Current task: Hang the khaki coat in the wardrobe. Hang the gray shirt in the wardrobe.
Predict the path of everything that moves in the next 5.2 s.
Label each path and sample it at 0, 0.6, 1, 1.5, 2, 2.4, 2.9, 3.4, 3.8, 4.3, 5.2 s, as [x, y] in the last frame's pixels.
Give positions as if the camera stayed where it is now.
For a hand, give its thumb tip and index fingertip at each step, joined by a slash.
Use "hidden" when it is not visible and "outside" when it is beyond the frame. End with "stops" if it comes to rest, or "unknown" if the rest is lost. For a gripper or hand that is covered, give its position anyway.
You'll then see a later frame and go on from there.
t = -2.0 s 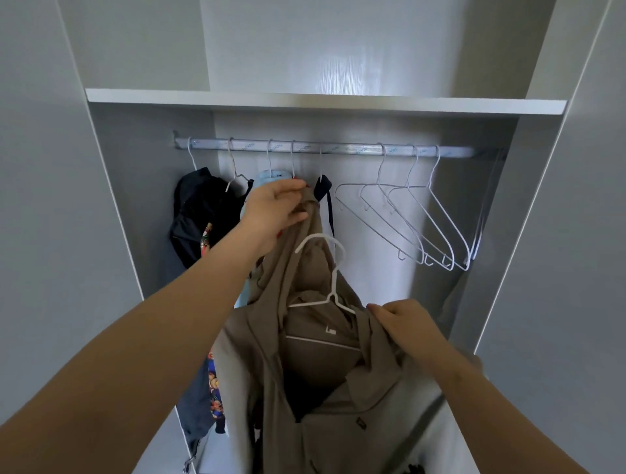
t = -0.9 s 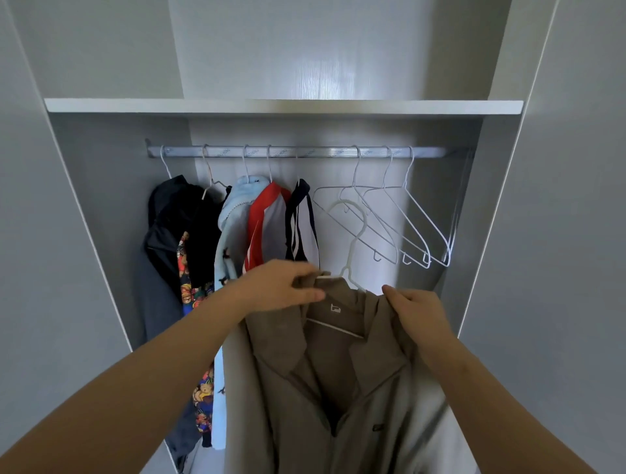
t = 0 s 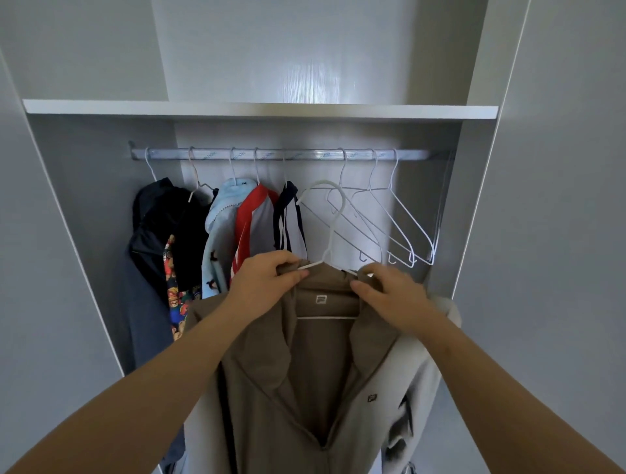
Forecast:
khaki hooded coat: [318, 376] [336, 389] [371, 389] [371, 331] [339, 259] [330, 266] [327, 271] [315, 294] [315, 294] [315, 294] hidden
white clothes hanger: [326, 261] [349, 280] [388, 285] [350, 233] [315, 168] [308, 180] [311, 184] [315, 194] [315, 194] hidden hidden
left hand: [306, 269]/[306, 265] [320, 279]/[324, 287] [319, 267]/[325, 271] [297, 224]/[305, 226] [294, 201]/[294, 192] [289, 206]/[291, 196] [292, 210]/[293, 198] [313, 221]/[319, 221] [354, 338]/[359, 339] outside unknown
right hand: [352, 279]/[358, 285] [361, 296]/[373, 320] [396, 310]/[401, 319] [361, 258]/[359, 264] [322, 187]/[321, 188] [312, 196]/[313, 198] [319, 201]/[320, 205] [343, 230]/[343, 234] [377, 356]/[375, 361] outside unknown

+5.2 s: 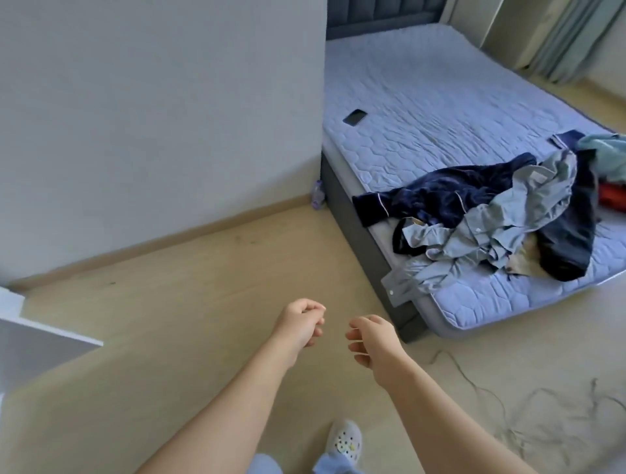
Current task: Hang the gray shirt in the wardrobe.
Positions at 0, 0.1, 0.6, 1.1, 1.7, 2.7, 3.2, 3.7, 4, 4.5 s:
gray shirt: [489, 227] [489, 227] [489, 227] [489, 227] [489, 227] [507, 235] [482, 252] [476, 253] [489, 273] [486, 272]
left hand: [319, 309]/[326, 310] [353, 297]/[360, 299] [439, 224]/[445, 227] [485, 191]/[492, 194] [522, 198]/[527, 200] [509, 223]/[517, 221] [497, 211]/[486, 214] [540, 245]/[537, 250] [512, 230]/[505, 219] [524, 234]/[525, 235]
right hand: [351, 324]/[350, 326] [384, 316]/[384, 315] [463, 254]/[470, 248] [523, 223]/[523, 219] [557, 224]/[562, 219] [537, 219]/[530, 230] [514, 244]/[510, 237] [527, 230]/[533, 229] [551, 267]/[545, 266] [536, 237]/[537, 246]

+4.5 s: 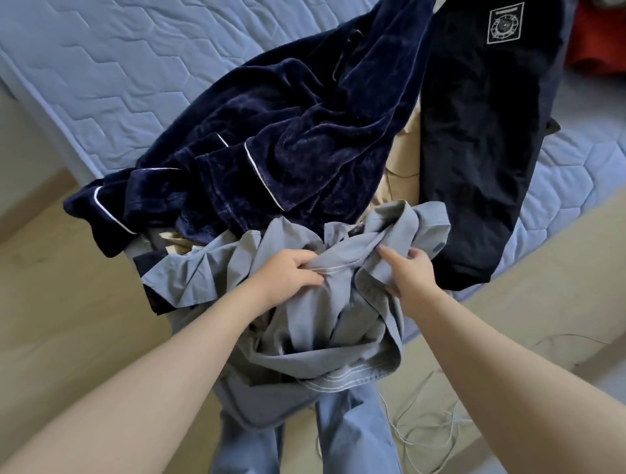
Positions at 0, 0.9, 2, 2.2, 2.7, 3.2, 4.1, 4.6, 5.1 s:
gray shirt: [313, 303] [299, 303] [273, 304] [227, 304] outside hidden hidden hidden hidden
left hand: [326, 280]/[325, 284] [303, 275]/[301, 292] [247, 204]/[246, 189] [92, 254]/[79, 199] unknown
right hand: [376, 246]/[390, 249] [357, 265]/[382, 233] [284, 192]/[276, 190] [155, 169]/[91, 175] unknown

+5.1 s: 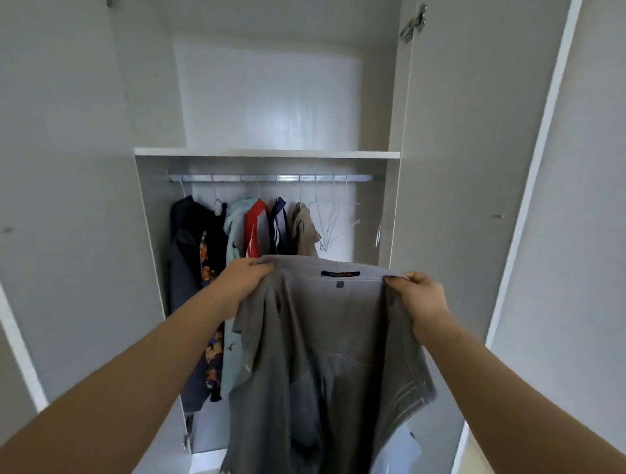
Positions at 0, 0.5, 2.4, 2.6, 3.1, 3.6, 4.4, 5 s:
gray shirt: [328, 366] [289, 300] [271, 249] [267, 249] [257, 260] [254, 299] [328, 308] [354, 321]
white clothes hanger: [318, 217] [318, 217] [304, 201] [300, 198] [290, 203] [289, 231] [336, 245] [347, 260]
left hand: [275, 262]/[277, 271] [245, 223]/[253, 225] [258, 206]/[267, 206] [255, 207]/[263, 207] [251, 212]/[259, 214] [258, 251]/[264, 252] [328, 235]/[344, 239] [338, 242]/[347, 248]
right hand: [386, 279]/[392, 283] [314, 258]/[313, 260] [304, 214]/[300, 218] [301, 212]/[298, 215] [294, 221]/[291, 228] [299, 258]/[294, 261] [359, 292]/[370, 298] [373, 304]/[383, 313]

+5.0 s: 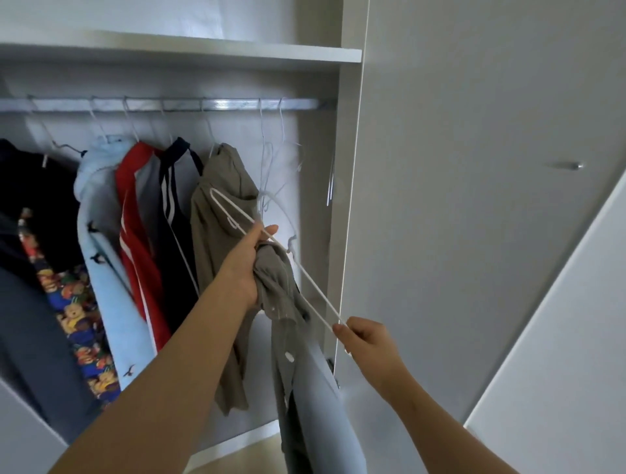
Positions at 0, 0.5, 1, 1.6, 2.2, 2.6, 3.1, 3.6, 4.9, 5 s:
gray shirt: [303, 366] [286, 376] [221, 360] [209, 356] [257, 359] [254, 360] [235, 337] [228, 335] [228, 355] [229, 356]
white clothes hanger: [284, 259] [319, 295] [321, 296] [309, 309] [329, 317] [328, 308] [315, 246] [299, 214] [220, 233] [219, 245]
left hand: [267, 221]/[284, 231] [298, 279]/[304, 261] [199, 220]/[196, 231] [201, 208]/[204, 214] [304, 286]/[307, 278] [305, 279]/[296, 272] [269, 218]/[268, 210] [238, 192]/[241, 177] [169, 229]/[185, 218] [150, 243]/[184, 242]
right hand: [334, 324]/[353, 346] [328, 283]/[331, 312] [350, 280]/[352, 312] [328, 294]/[344, 328] [323, 293]/[331, 324] [330, 283]/[338, 307] [345, 277]/[340, 292] [309, 284]/[324, 285] [328, 288]/[346, 302] [331, 288]/[351, 301]

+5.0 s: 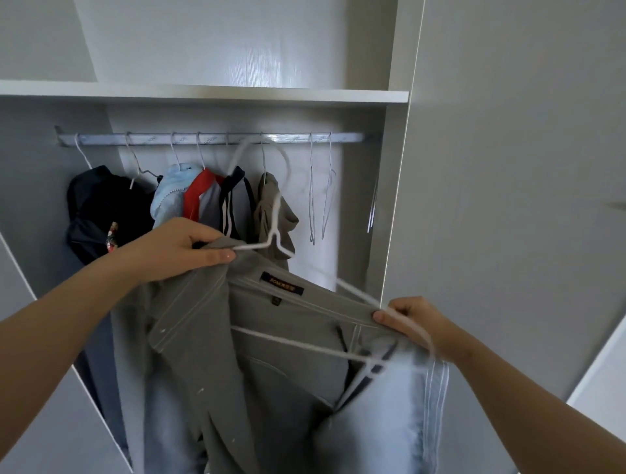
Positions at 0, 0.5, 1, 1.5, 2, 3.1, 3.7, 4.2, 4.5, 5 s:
gray shirt: [274, 366] [257, 368] [251, 361] [287, 347] [302, 351] [331, 357] [344, 365] [341, 367] [358, 360] [350, 336]
white clothes hanger: [276, 264] [288, 279] [290, 266] [294, 230] [327, 242] [342, 245] [354, 261] [378, 269] [372, 276] [327, 258]
left hand: [225, 258]/[245, 259] [247, 265]/[238, 261] [226, 270]/[220, 264] [259, 237]/[262, 218] [287, 247]/[293, 228] [324, 243]/[304, 256] [334, 270]/[315, 284] [332, 270]/[325, 267] [317, 264]/[319, 256] [287, 249]/[293, 245]
right hand: [370, 314]/[390, 328] [391, 321]/[391, 324] [370, 314]/[360, 306] [365, 244]/[381, 247] [366, 226]/[367, 235] [386, 226]/[386, 265] [371, 241]/[378, 276] [392, 263]/[396, 282] [384, 282]/[384, 290] [336, 274]/[325, 279]

